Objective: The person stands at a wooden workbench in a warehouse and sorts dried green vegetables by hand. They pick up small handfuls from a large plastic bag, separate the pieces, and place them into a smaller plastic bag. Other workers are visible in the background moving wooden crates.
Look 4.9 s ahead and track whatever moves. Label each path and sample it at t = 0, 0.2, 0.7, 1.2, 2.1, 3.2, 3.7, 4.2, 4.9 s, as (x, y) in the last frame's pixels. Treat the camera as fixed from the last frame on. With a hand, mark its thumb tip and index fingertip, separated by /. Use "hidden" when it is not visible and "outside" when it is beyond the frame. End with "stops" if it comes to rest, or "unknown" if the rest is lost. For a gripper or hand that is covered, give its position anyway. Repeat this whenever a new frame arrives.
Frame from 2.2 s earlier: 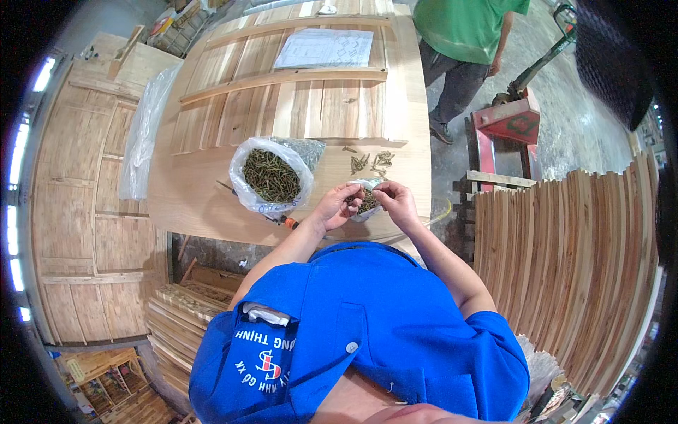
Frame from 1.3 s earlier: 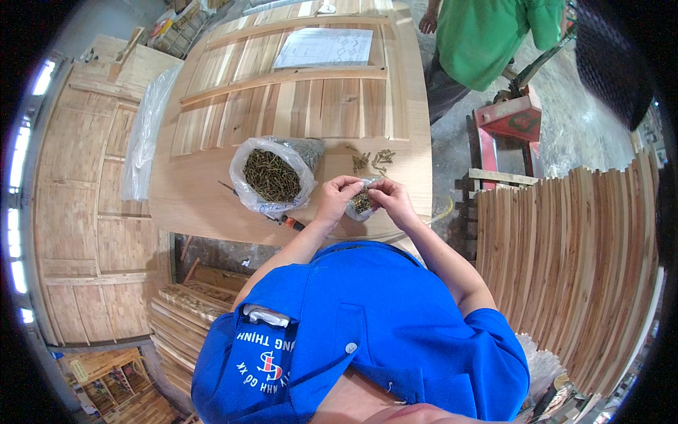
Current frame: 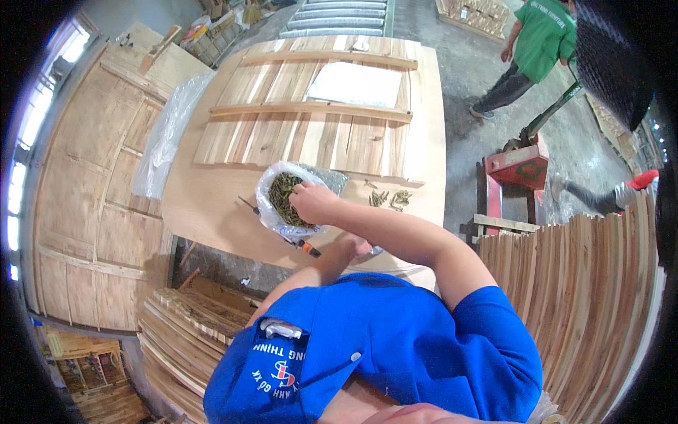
handful of brass-coloured screws: hidden hidden hidden hidden (297, 210) (405, 243) (401, 241) (398, 243) (392, 240)
left hand: (370, 214)/(380, 214) (373, 219)/(383, 217) (393, 237)/(399, 222) (381, 218)/(392, 215) (376, 223)/(386, 220) (385, 228)/(389, 229) (386, 230)/(388, 232) (384, 230)/(387, 229) (387, 226)/(388, 226)
right hand: (302, 209)/(299, 204) (298, 204)/(297, 195) (302, 210)/(302, 207) (304, 213)/(303, 211) (292, 200)/(289, 204) (402, 234)/(401, 235) (396, 232)/(395, 233) (393, 235)/(392, 235) (394, 224)/(392, 227)

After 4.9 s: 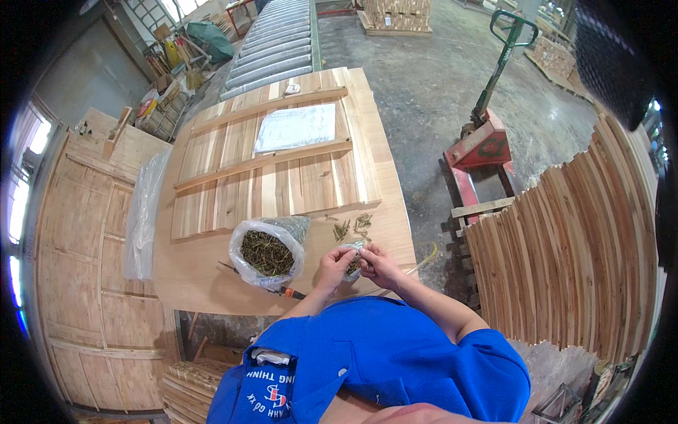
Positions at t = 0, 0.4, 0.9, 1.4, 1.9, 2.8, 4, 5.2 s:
handful of brass-coloured screws: (363, 263) (361, 265) (367, 265) (366, 264) (371, 256) (379, 251) (366, 252) (371, 254)
left hand: (354, 252)/(356, 252) (354, 252)/(353, 249) (360, 249)/(357, 248) (356, 249)/(353, 248) (354, 247)/(348, 247) (331, 238)/(334, 229) (345, 253)/(354, 244) (350, 258)/(353, 254)
right hand: (361, 248)/(360, 251) (359, 252)/(354, 256) (364, 252)/(361, 254) (359, 257)/(356, 258) (365, 253)/(363, 249) (375, 245)/(373, 245) (362, 252)/(361, 252) (365, 258)/(366, 256)

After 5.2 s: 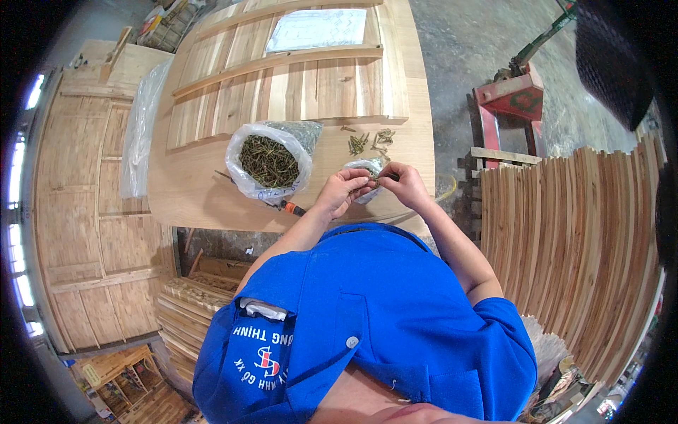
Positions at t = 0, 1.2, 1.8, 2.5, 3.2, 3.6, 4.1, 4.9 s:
handful of brass-coloured screws: (389, 177) (384, 177) (389, 179) (404, 180) (393, 182) (391, 182) (390, 182) (381, 187)
left hand: (364, 177)/(368, 173) (361, 171)/(369, 171) (364, 163)/(364, 161) (356, 138)/(356, 135) (357, 167)/(363, 165) (363, 171)/(367, 170) (363, 170)/(367, 174) (362, 171)/(366, 177)
right hand: (382, 179)/(383, 177) (377, 178)/(379, 177) (386, 166)/(380, 165) (402, 166)/(397, 167) (387, 170)/(388, 170) (386, 172)/(386, 172) (385, 171)/(385, 171) (378, 181)/(376, 178)

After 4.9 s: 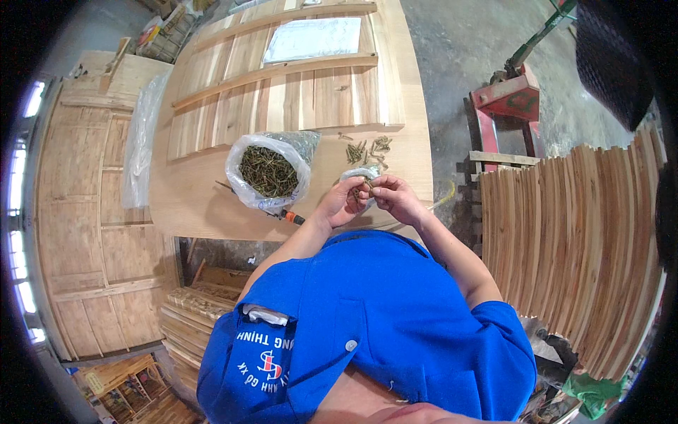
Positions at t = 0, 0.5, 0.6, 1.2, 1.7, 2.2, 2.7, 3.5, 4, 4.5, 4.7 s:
handful of brass-coloured screws: (379, 194) (380, 191) (380, 191) (379, 192) (378, 186) (388, 169) hidden hidden hidden hidden hidden
left hand: (360, 178)/(364, 184) (363, 181)/(365, 183) (362, 181)/(364, 183) (362, 182)/(364, 185) (362, 184)/(366, 180) (359, 188)/(361, 185) (362, 188)/(363, 187) (364, 188)/(367, 186) (364, 188)/(366, 184) (362, 176)/(360, 175) (353, 155)/(349, 152)
right hand: (376, 188)/(374, 185) (374, 190)/(373, 187) (374, 190)/(373, 186) (374, 191)/(373, 188) (373, 188)/(371, 180) (379, 173)/(380, 171) (398, 174)/(395, 164) (376, 184)/(378, 185) (377, 184)/(378, 187) (383, 184)/(381, 180) (394, 181)/(388, 176)

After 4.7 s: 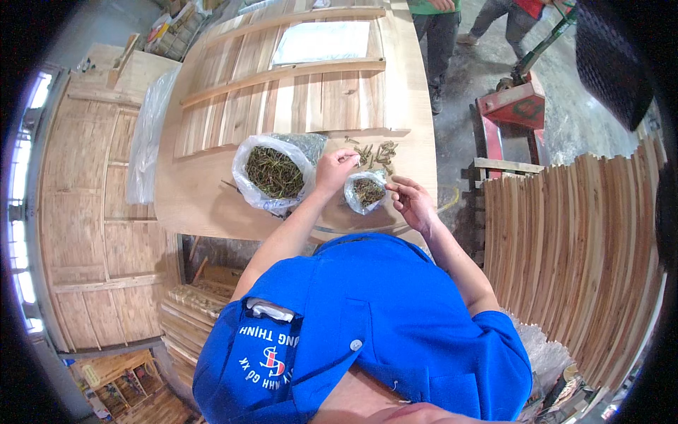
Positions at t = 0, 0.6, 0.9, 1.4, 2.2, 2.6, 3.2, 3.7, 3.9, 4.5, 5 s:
left hand: (361, 159)/(358, 156) (357, 161)/(356, 157) (356, 160)/(355, 157) (351, 161)/(359, 153) (364, 182)/(375, 176) (371, 186)/(372, 183) (373, 187)/(373, 182) (376, 187)/(372, 183) (369, 180)/(364, 178) (359, 154)/(361, 151) (364, 179)/(368, 177)
right hand: (401, 186)/(394, 181) (402, 188)/(395, 185) (401, 191)/(400, 188) (400, 189)/(404, 188) (382, 188)/(385, 189) (386, 188)/(388, 195) (382, 188)/(382, 190) (383, 188)/(381, 187) (389, 188)/(384, 183) (409, 187)/(408, 182) (392, 188)/(393, 186)

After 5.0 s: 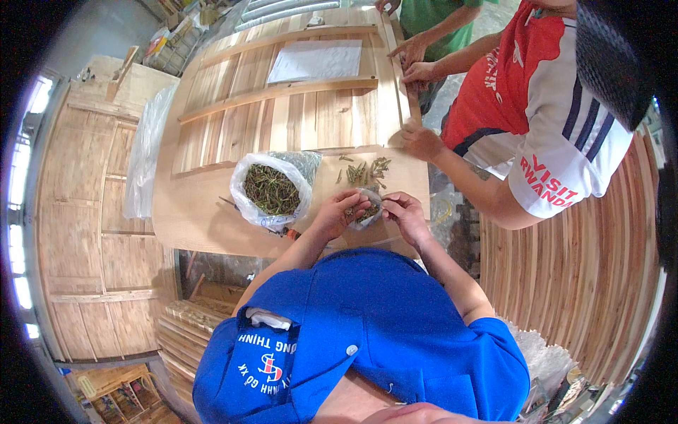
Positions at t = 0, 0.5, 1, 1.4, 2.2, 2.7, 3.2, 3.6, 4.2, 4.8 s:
small bunch of brass-coloured screws: hidden hidden hidden hidden hidden hidden hidden hidden (274, 191) (363, 212)
left hand: (357, 195)/(361, 193) (359, 196)/(363, 197) (364, 200)/(366, 199) (367, 198)/(371, 197) (357, 173)/(350, 171) (320, 165)/(315, 161) (292, 190)/(273, 181) (296, 196)/(288, 182) (284, 189)/(280, 184) (363, 215)/(363, 205)
right hand: (385, 203)/(385, 201) (378, 203)/(377, 201) (377, 206)/(375, 204) (380, 202)/(377, 201) (371, 223)/(372, 222) (376, 217)/(377, 217) (377, 217)/(377, 217) (374, 216)/(375, 217) (381, 216)/(381, 216) (365, 192)/(350, 197)

